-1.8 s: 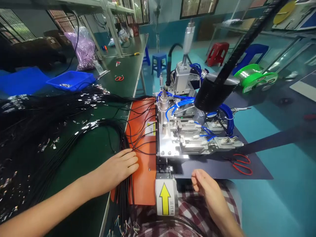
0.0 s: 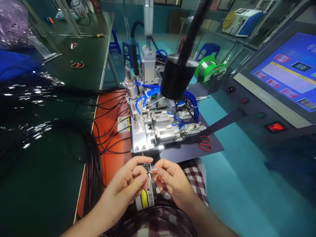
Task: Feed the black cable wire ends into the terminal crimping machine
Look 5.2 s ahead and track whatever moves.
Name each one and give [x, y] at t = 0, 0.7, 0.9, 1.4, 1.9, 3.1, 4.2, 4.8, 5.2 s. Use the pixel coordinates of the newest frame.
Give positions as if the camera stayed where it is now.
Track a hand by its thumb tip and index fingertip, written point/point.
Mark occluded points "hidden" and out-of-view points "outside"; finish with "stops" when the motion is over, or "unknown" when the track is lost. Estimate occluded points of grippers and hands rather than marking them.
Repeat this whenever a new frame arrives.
black cable with stripped wire ends: [150, 172] [147, 172] [146, 173] [148, 172] [150, 178] [149, 174] stops
left hand: [149, 172]/[151, 160] [148, 166]/[146, 174] [147, 168]/[146, 175] [147, 169]/[147, 175] [151, 176]/[149, 183] [150, 173]/[148, 178] [149, 171]/[146, 178] stops
right hand: [155, 170]/[155, 175] [144, 175]/[149, 181] [146, 175]/[149, 179] [150, 168]/[155, 175] [150, 169]/[153, 177] [150, 174]/[151, 175] [148, 172]/[151, 174] stops

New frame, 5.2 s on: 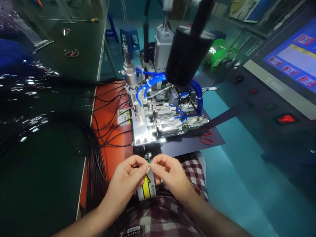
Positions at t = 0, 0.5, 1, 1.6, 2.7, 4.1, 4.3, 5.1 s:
black cable with stripped wire ends: [149, 165] [150, 165] [151, 167] [152, 169] [151, 166] [150, 154] stops
left hand: [150, 163]/[147, 170] [151, 163]/[147, 169] [152, 166]/[148, 172] [153, 168]/[150, 175] [153, 168]/[151, 171] [137, 163]/[149, 155] stops
right hand: [149, 164]/[152, 168] [154, 163]/[153, 165] [153, 161]/[157, 167] [153, 163]/[155, 170] [153, 166]/[156, 173] [152, 152]/[155, 157] stops

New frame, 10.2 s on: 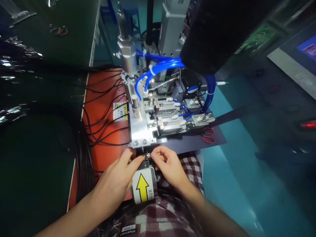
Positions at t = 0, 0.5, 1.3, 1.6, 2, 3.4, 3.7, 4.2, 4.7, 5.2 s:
black cable with stripped wire ends: [147, 156] [147, 157] [142, 162] [143, 161] [143, 162] [146, 161] [150, 161] [151, 158] [130, 178] [128, 179]
left hand: [133, 165]/[144, 157] [133, 165]/[142, 159] [132, 166]/[141, 160] [132, 165]/[141, 159] [132, 165]/[141, 159] [126, 172]/[140, 159] [134, 171]/[146, 158] [138, 166]/[148, 157] [115, 185]/[120, 164] [115, 185]/[117, 163]

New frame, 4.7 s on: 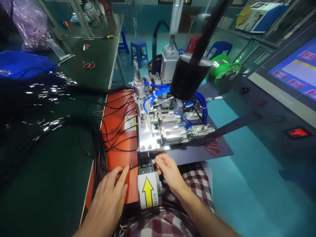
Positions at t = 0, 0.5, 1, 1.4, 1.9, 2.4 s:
black cable with stripped wire ends: [141, 165] [139, 165] [111, 166] stops
left hand: [125, 185]/[130, 166] [125, 185]/[127, 165] [124, 183]/[127, 166] [105, 170]/[122, 164] [99, 194]/[117, 181] [109, 226]/[134, 204]
right hand: [155, 156]/[157, 163] [155, 155]/[157, 163] [170, 156]/[166, 162] [170, 161]/[168, 166] [182, 162]/[178, 166] [143, 216]/[141, 224]

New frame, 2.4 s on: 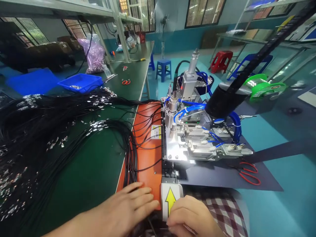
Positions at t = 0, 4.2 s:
left hand: [138, 219]/[161, 205] [135, 183]/[133, 182]
right hand: [170, 220]/[168, 226] [185, 197]/[181, 194]

